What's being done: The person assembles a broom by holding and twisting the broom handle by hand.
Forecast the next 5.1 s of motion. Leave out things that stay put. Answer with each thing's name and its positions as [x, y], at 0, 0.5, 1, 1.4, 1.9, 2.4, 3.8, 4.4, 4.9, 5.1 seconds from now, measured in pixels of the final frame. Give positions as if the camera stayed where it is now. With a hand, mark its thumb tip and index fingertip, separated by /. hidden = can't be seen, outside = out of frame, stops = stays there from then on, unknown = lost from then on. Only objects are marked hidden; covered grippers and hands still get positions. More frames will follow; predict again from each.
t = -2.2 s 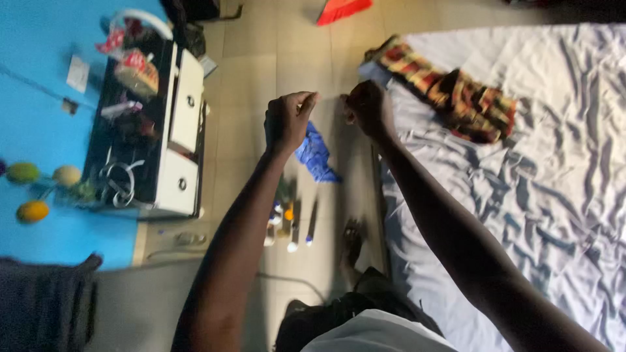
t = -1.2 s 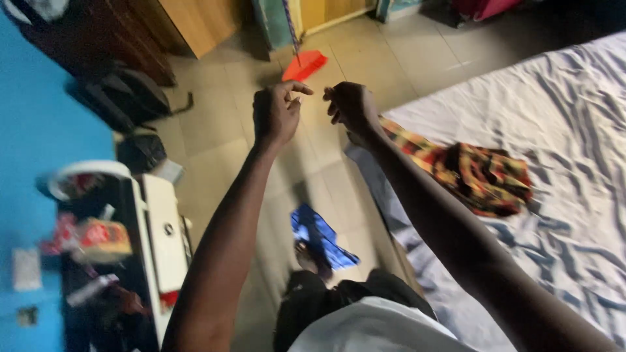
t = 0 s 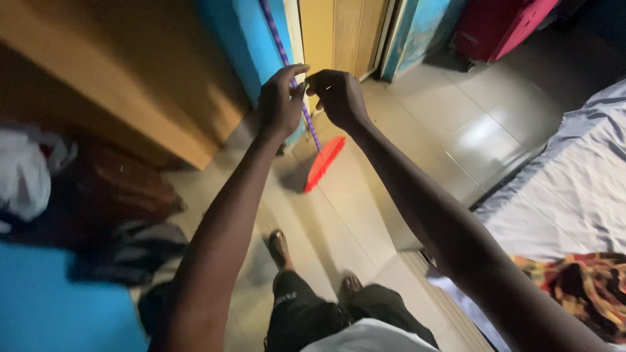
broom with purple handle and red head: [302, 106] [294, 64] [315, 73] [331, 95] [377, 77] [462, 20] outside outside outside outside
left hand: [304, 82]/[306, 64] [269, 40]/[255, 11] [297, 19]/[298, 10] [344, 17]/[350, 9] [429, 8]/outside outside outside outside outside outside
right hand: [315, 85]/[309, 88] [264, 15]/[261, 8] outside outside outside outside outside outside outside outside

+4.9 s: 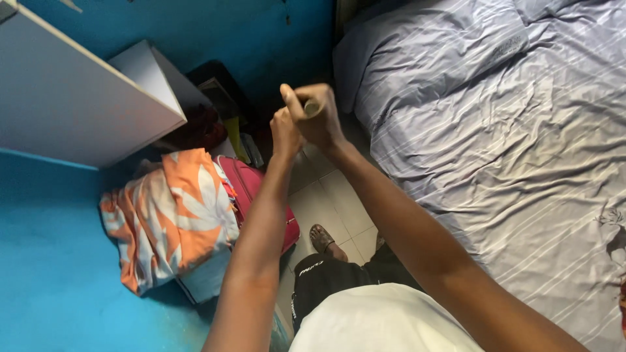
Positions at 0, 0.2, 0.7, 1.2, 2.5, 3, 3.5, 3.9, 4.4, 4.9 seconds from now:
broom with purple handle and red head: [309, 109] [321, 103] [348, 88] [394, 83] [403, 74] [339, 101] [367, 87] [316, 109] [355, 104] [317, 107]
left hand: [309, 112]/[302, 114] [329, 96]/[319, 103] [330, 74]/[328, 82] [388, 84]/[380, 84] [400, 78]/[391, 81] [346, 103]/[345, 109] [368, 84]/[357, 88] [325, 124]/[323, 124] [351, 102]/[347, 109] [326, 123]/[320, 130]
right hand: [283, 86]/[303, 113] [295, 16]/[320, 60] [332, 65]/[341, 77] outside/[408, 30] outside/[430, 39] [354, 99]/[367, 117] outside/[387, 41] [328, 125]/[342, 137] [333, 18]/[362, 58] [327, 122]/[344, 131]

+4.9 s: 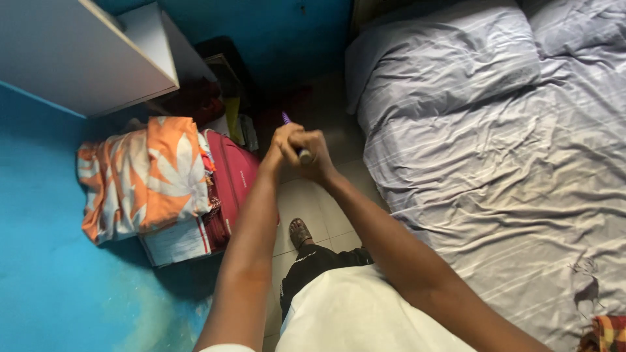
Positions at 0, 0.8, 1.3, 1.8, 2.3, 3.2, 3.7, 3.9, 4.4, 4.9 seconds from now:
broom with purple handle and red head: [287, 120] [333, 113] [350, 133] [403, 124] [375, 125] [399, 147] [384, 152] [399, 179] [315, 144] [348, 145]
left hand: [302, 136]/[296, 142] [342, 109]/[335, 114] [322, 112]/[334, 123] [405, 130]/[390, 123] [378, 135]/[372, 136] [392, 145]/[379, 137] [375, 146]/[361, 144] [400, 160]/[384, 162] [321, 152]/[325, 150] [355, 151]/[340, 155]
right hand: [280, 141]/[298, 154] [336, 53]/[346, 95] [334, 113]/[340, 137] [438, 63]/[434, 101] [396, 142]/[399, 158] [418, 127]/[428, 149] [380, 129]/[401, 156] [413, 110]/[426, 147] [317, 178]/[326, 182] [335, 129]/[351, 160]

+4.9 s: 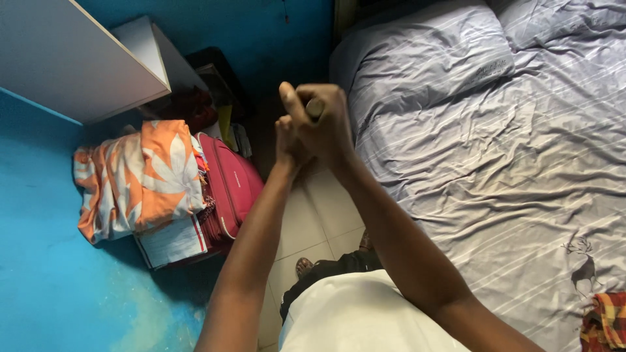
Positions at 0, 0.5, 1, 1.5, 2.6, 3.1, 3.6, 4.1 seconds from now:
broom with purple handle and red head: [311, 113] [304, 118] [278, 138] [317, 140] [350, 167] [344, 98] [403, 88] [404, 81]
left hand: [323, 124]/[310, 129] [315, 109]/[303, 116] [298, 144]/[293, 146] [336, 128]/[320, 140] [364, 131]/[352, 135] [350, 117]/[348, 108] [401, 96]/[391, 93] [402, 79]/[395, 79]
right hand: [287, 88]/[306, 120] [292, 83]/[307, 109] [275, 151]/[292, 164] [300, 73]/[320, 113] [351, 48]/[365, 92] [345, 122]/[356, 129] [407, 33]/[411, 71] [413, 51]/[414, 68]

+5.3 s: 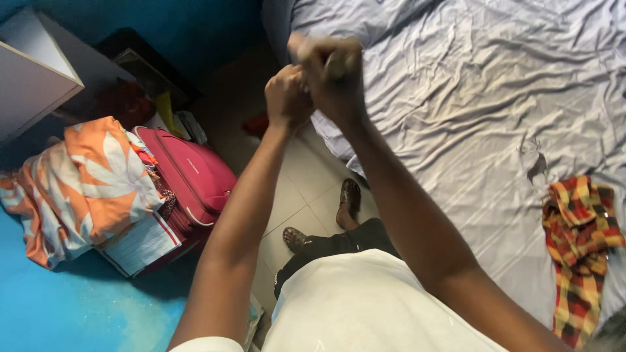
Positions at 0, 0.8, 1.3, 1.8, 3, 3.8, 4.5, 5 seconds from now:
broom with purple handle and red head: [307, 90] [333, 151] [309, 141] [348, 149] [323, 161] [286, 164] [298, 138] [308, 146]
left hand: [318, 82]/[307, 82] [350, 142]/[342, 142] [309, 136]/[303, 126] [344, 137]/[336, 145] [317, 147]/[312, 156] [282, 148]/[282, 155] [304, 120]/[292, 127] [307, 135]/[299, 135]
right hand: [301, 48]/[320, 75] [319, 61]/[333, 108] [297, 140]/[314, 154] [326, 89]/[350, 123] [281, 109]/[318, 135] [266, 182]/[280, 187] [278, 111]/[305, 132] [297, 143]/[316, 158]

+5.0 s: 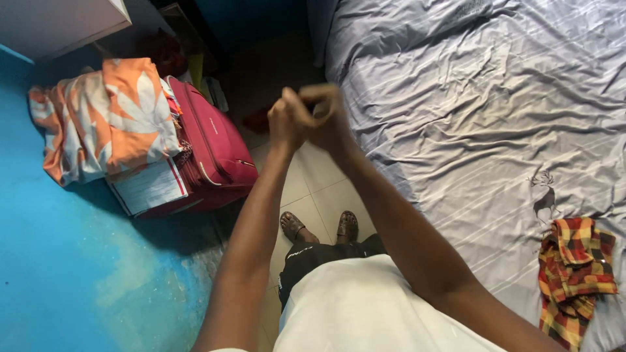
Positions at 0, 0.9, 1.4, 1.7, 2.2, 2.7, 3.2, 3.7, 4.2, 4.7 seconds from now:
broom with purple handle and red head: [303, 113] [313, 102] [375, 121] [379, 114] [357, 115] [389, 128] [301, 107] [326, 120] [249, 102] [270, 84]
left hand: [309, 109]/[301, 108] [333, 128]/[331, 117] [385, 124]/[369, 121] [386, 113]/[373, 110] [360, 107]/[355, 109] [397, 133]/[379, 131] [316, 130]/[316, 124] [336, 114]/[326, 125] [266, 132]/[261, 115] [288, 82]/[276, 82]
right hand: [287, 97]/[303, 119] [313, 128]/[325, 135] [380, 53]/[391, 96] [399, 48]/[399, 80] [362, 89]/[365, 114] [428, 41]/[423, 81] [305, 133]/[315, 147] [315, 18]/[337, 69] [239, 137]/[254, 140] [236, 20]/[263, 61]

